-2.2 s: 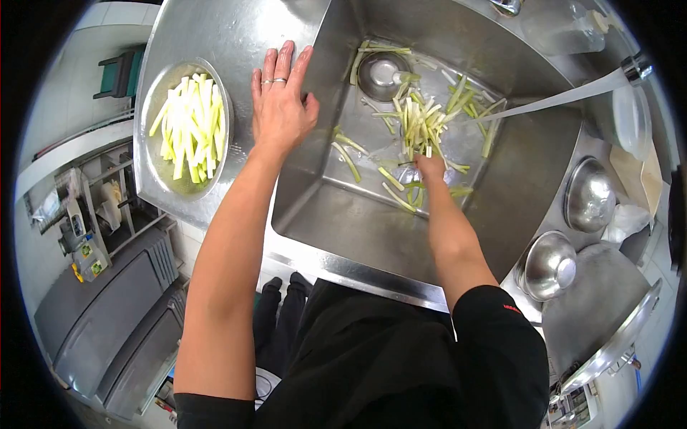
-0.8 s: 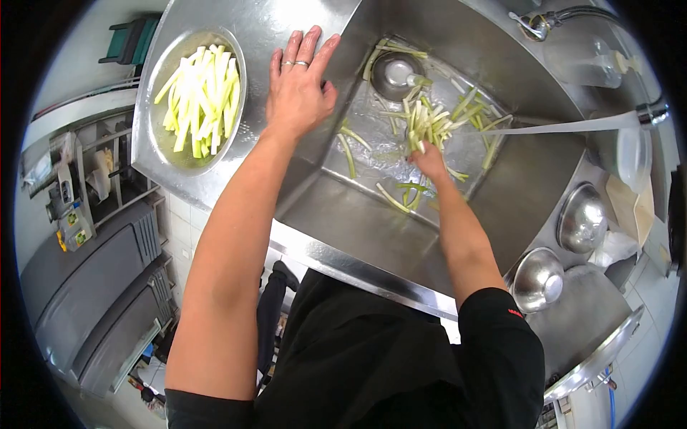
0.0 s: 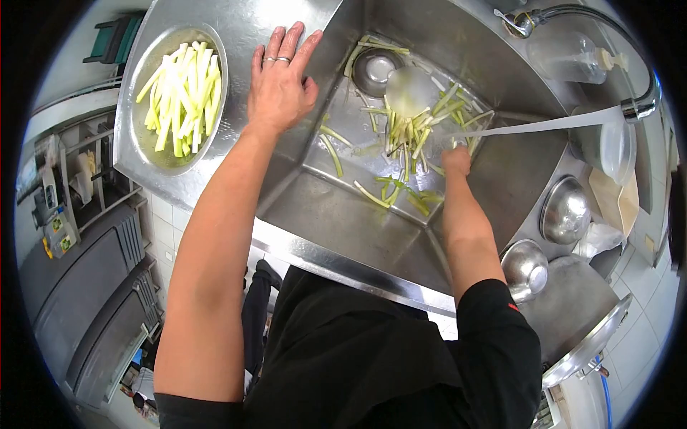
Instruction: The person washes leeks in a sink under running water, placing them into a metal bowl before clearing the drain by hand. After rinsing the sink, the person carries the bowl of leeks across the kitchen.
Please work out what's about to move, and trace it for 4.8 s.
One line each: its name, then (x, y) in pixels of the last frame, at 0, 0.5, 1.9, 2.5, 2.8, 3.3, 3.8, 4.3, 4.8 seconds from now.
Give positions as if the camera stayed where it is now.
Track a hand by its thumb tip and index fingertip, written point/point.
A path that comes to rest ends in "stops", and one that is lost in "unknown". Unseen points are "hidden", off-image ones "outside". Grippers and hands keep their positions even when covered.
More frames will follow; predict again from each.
short pale leek stalk: hidden hidden hidden hidden hidden (457, 109) (464, 128) (432, 146) (468, 116)
right hand: (445, 145)/(454, 146) (433, 125)/(439, 129) (416, 92)/(420, 86) (443, 131)/(448, 130) (406, 122)/(415, 118) (451, 109)/(454, 108) (469, 121)/(468, 109) (424, 152)/(432, 152) (459, 123)/(462, 120)

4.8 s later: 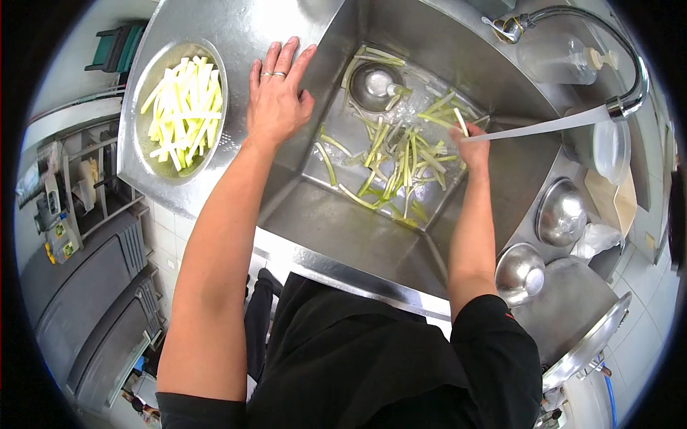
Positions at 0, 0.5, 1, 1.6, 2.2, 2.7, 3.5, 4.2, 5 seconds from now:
short pale leek stalk: (462, 123) (483, 118) (455, 120) (522, 153) (450, 125) (410, 151) (468, 156) hidden hidden
long pale leek stalk: (438, 120) (443, 117) (410, 142) (488, 161) (192, 118) (192, 118) (192, 118) (192, 118) hidden
left hand: (301, 89)/(314, 46) (299, 90)/(312, 46) (346, 113)/(339, 79) (459, 155)/(456, 173) (307, 99)/(300, 55) (304, 101)/(301, 49) (303, 105)/(297, 52) (305, 104)/(296, 52) (302, 100)/(301, 49)
right hand: (453, 130)/(457, 127) (461, 125)/(467, 118) (429, 136)/(435, 120) (495, 147)/(508, 146) (440, 134)/(442, 133) (408, 162)/(416, 162) (472, 136)/(467, 125) (361, 66)/(352, 56) (455, 131)/(468, 131)

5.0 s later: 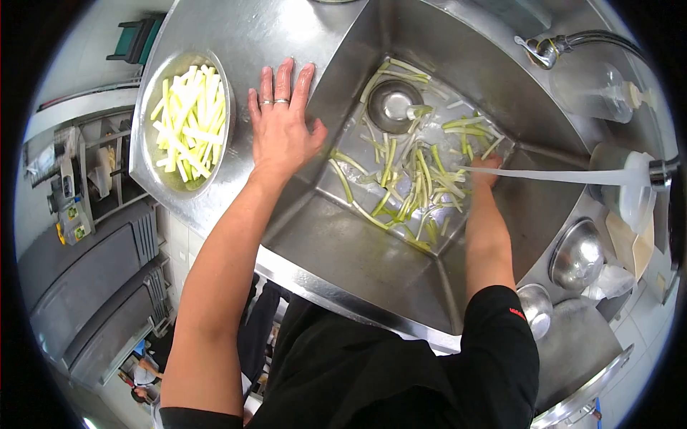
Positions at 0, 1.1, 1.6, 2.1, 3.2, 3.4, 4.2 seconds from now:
bunch of leek stalks: hidden (473, 157) (463, 152) (457, 149) (211, 146) stops
right hand: (478, 155)/(490, 156) (475, 164)/(469, 157) (456, 142)/(454, 138) (449, 143)/(454, 143) (274, 88)/(274, 83) (335, 121)/(328, 124) (192, 168)/(194, 167)

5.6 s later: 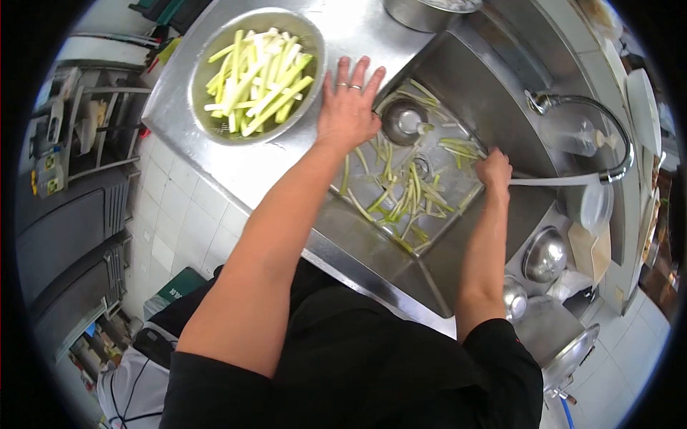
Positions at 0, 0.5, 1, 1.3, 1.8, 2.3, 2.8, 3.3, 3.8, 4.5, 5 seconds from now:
bunch of leek stalks: hidden hidden (486, 153) (450, 168) (468, 161) (438, 149) hidden hidden hidden hidden hidden
bunch of leek stalks: hidden hidden hidden hidden hidden hidden hidden hidden hidden (467, 175) (477, 188)
right hand: (479, 146)/(484, 140) (413, 184)/(416, 183) (477, 159)/(477, 155) (445, 174)/(450, 176) (468, 156)/(467, 159) (435, 132)/(431, 125) (465, 147)/(460, 143) (446, 187)/(453, 188) (414, 165)/(417, 157) (468, 173)/(469, 164) (480, 196)/(482, 184)

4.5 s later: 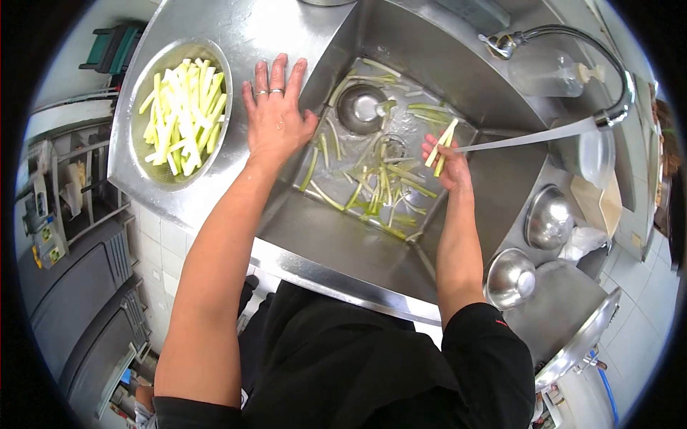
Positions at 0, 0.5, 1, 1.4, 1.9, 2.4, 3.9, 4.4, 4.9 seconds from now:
bunch of leek stalks: (442, 146) (457, 158) (389, 123) (174, 165) stops
bunch of leek stalks: hidden hidden hidden hidden (369, 63) (367, 70) (362, 114) (181, 94) (181, 94)
right hand: (440, 145)/(440, 134) (459, 167)/(459, 153) (388, 141)/(384, 131) (277, 55)/(275, 34) (379, 72)/(376, 59) (358, 70)/(364, 73) (349, 90)/(343, 79) (490, 119)/(485, 115) (408, 197)/(410, 192)

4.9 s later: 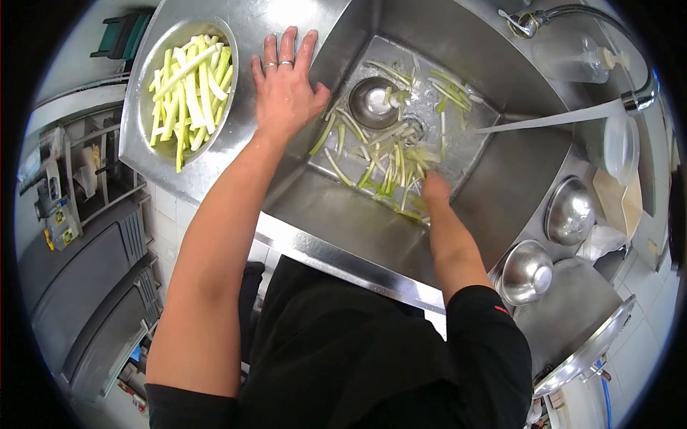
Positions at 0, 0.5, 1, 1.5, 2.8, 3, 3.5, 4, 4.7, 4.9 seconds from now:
bunch of leek stalks: hidden (471, 115) (459, 121) (375, 159) (440, 130) (460, 120) (374, 91) (185, 105) stops
right hand: (426, 179)/(428, 175) (474, 114)/(479, 109) (464, 135)/(482, 122) (369, 169)/(379, 169) (433, 117)/(434, 102) (456, 121)/(460, 112) (335, 82)/(337, 53) (363, 100)/(364, 104) (351, 135)/(360, 134) (352, 135)/(359, 133)

